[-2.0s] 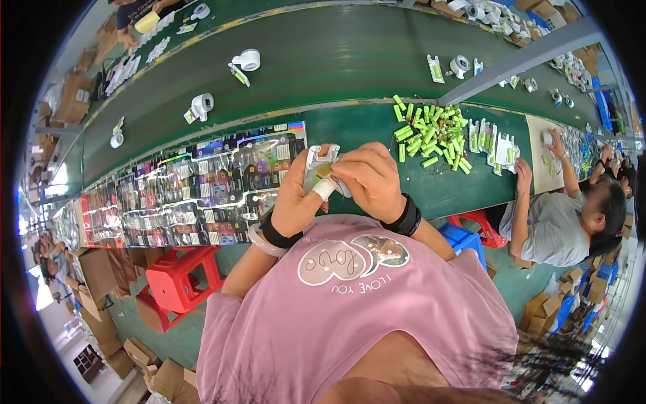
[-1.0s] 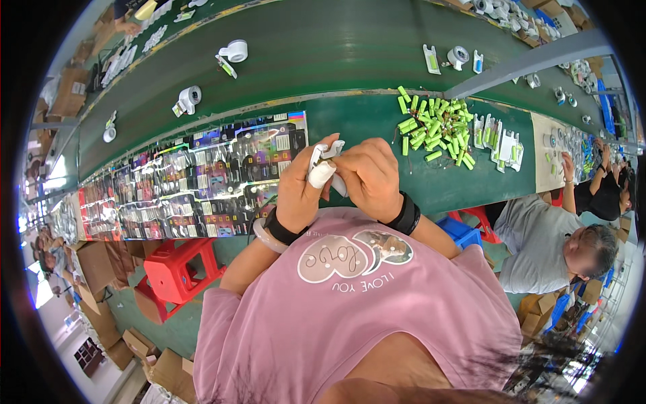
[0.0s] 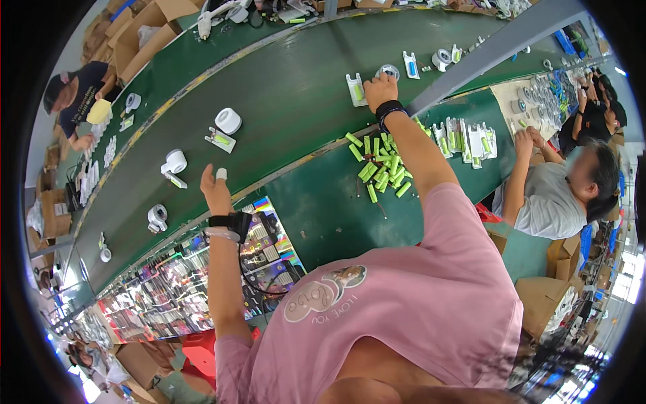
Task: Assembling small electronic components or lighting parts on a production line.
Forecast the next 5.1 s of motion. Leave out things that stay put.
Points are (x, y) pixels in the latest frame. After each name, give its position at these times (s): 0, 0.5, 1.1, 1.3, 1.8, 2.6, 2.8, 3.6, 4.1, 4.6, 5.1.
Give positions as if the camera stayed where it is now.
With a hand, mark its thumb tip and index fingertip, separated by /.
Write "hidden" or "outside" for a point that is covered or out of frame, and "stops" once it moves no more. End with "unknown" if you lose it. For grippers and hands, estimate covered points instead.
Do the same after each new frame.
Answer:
white mini fan assembly with green battery: (363, 88) (277, 231) (282, 271) (279, 267) (285, 264) (292, 259) (293, 259) (301, 249) (242, 172) (195, 157) (195, 157)
white mini fan assembly with blue battery: (414, 66) (414, 66) (414, 66) (414, 66) (414, 66) (414, 66) (414, 66) (414, 66) (414, 66) (362, 80) (260, 280)
left hand: (217, 176)/(204, 169) (251, 194)/(257, 179) (283, 245)/(288, 235) (283, 246)/(283, 222) (292, 244)/(290, 220) (303, 254)/(298, 222) (305, 257)/(298, 225) (300, 245)/(302, 223) (229, 165)/(238, 158) (234, 176)/(228, 157) (269, 213)/(282, 195)
right hand: (369, 93)/(371, 90) (294, 215)/(294, 213) (318, 253)/(320, 251) (315, 228)/(314, 227) (309, 239)/(307, 236) (311, 245)/(309, 244) (311, 243)/(308, 243) (313, 244)/(309, 245) (356, 94)/(359, 85) (369, 86)/(371, 85) (290, 233)/(287, 225)

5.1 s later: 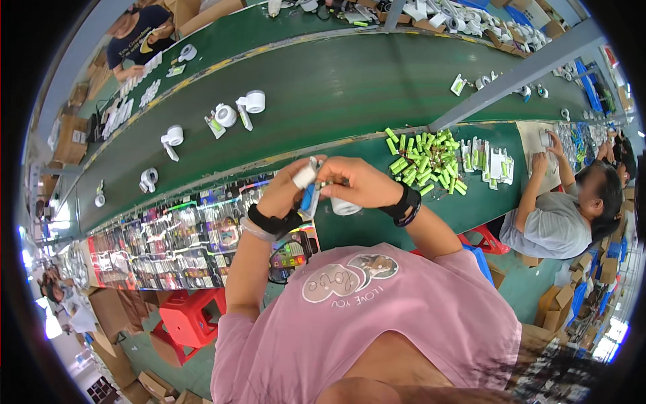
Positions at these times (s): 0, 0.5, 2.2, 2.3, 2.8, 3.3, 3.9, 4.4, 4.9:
white mini fan assembly with blue battery: (312, 196) (308, 219) (330, 211) (330, 212) (322, 204) (279, 136) (246, 112) stops
white mini fan assembly with green battery: (461, 85) (461, 85) (461, 85) (461, 85) (461, 85) (461, 85) (421, 73) (323, 181) (306, 246)
left hand: (309, 169)/(322, 160) (305, 191)/(312, 182) (333, 209)/(335, 183) (332, 209)/(335, 183) (313, 195)/(323, 181) (273, 129)/(275, 127) (236, 123)/(223, 118) (316, 164)/(304, 134) (299, 204)/(314, 190)
right hand: (325, 191)/(324, 183) (338, 185)/(340, 177) (343, 206)/(341, 201) (343, 206)/(341, 201) (330, 203)/(327, 196) (422, 77)/(429, 77) (412, 73)/(414, 72) (317, 153)/(312, 145) (336, 196)/(332, 185)

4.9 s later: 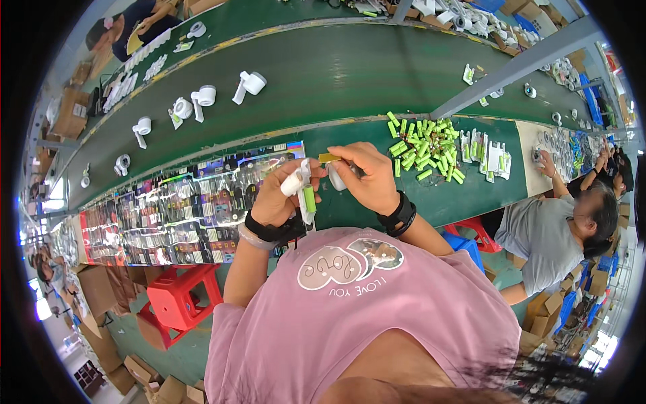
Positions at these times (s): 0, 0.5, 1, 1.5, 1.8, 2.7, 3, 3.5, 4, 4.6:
white mini fan assembly with green battery: (308, 192) (307, 187) (318, 178) (322, 177) (323, 177) (319, 172) (303, 152) (269, 114) (236, 99) (228, 101)
white mini fan assembly with green battery: (469, 74) (469, 74) (469, 74) (469, 74) (469, 74) (469, 74) (469, 74) (449, 68) (419, 63) (332, 102)
left hand: (299, 169)/(314, 158) (302, 169)/(316, 160) (324, 188)/(324, 158) (327, 191)/(326, 160) (329, 192)/(329, 162) (314, 176)/(320, 162) (288, 147)/(295, 137) (263, 101)/(266, 103) (226, 102)/(213, 92) (313, 105)/(317, 105)
right hand: (337, 164)/(334, 151) (336, 172)/(337, 162) (337, 182)/(334, 176) (340, 182)/(336, 175) (342, 183)/(337, 176) (330, 181)/(327, 180) (335, 124)/(340, 114) (429, 65)/(438, 66) (396, 75)/(401, 74) (321, 135)/(327, 118)

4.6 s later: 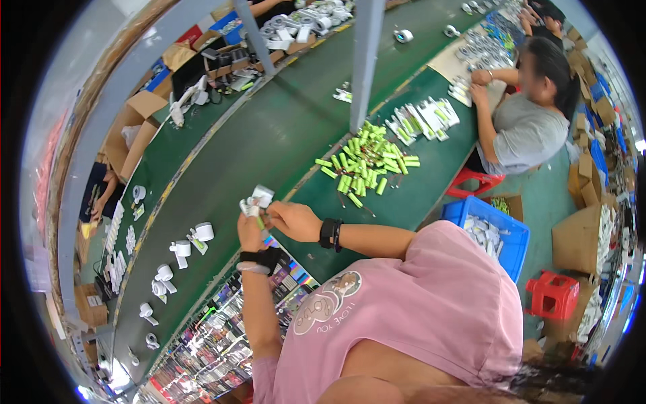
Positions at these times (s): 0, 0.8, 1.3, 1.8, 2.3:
white mini fan assembly with green battery: (257, 206) (263, 292) (279, 285) (280, 277) (282, 275)
left hand: (255, 206)/(259, 202) (270, 274)/(268, 257) (284, 264)/(284, 249) (301, 266)/(289, 248) (304, 271)/(289, 249)
right hand: (277, 224)/(271, 209) (310, 269)/(311, 267) (300, 248)/(296, 243) (306, 257)/(301, 255) (307, 259)/(300, 258)

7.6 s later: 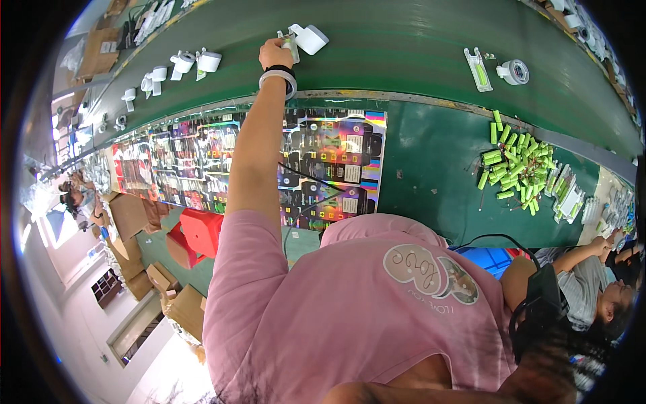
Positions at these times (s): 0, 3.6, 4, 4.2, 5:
white mini fan assembly with green battery: (296, 43) (222, 67) stops
white mini fan assembly with green battery: (483, 71) (483, 71) (415, 51) (414, 52) (406, 209)
left hand: (283, 48)/(278, 42) (353, 84)/(359, 66) (408, 67)/(386, 47) (407, 63)/(386, 49) (402, 185)/(396, 149)
right hand: outside (506, 152)/(497, 150) (423, 48)/(420, 40) (424, 52)/(422, 51) (435, 177)/(436, 174)

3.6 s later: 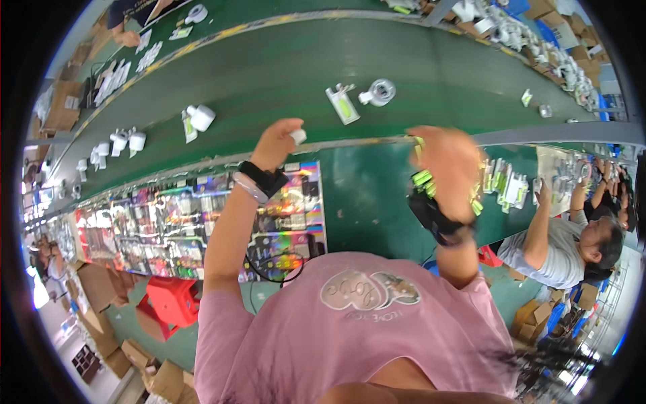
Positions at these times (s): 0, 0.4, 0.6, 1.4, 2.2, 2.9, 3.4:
white mini fan assembly with green battery: (347, 103) (345, 99) (345, 100) (346, 231) (369, 290) (374, 287) (378, 303)
left hand: (294, 137)/(299, 120) (343, 114)/(322, 99) (341, 111)/(322, 101) (345, 215)/(334, 185) (359, 253)/(361, 219) (364, 251)/(365, 215) (368, 261)/(369, 229)
right hand: (424, 162)/(417, 163) (353, 94)/(350, 88) (354, 98)/(353, 97) (373, 203)/(373, 200) (370, 243)/(373, 247) (372, 243)/(374, 245) (377, 255)/(378, 261)

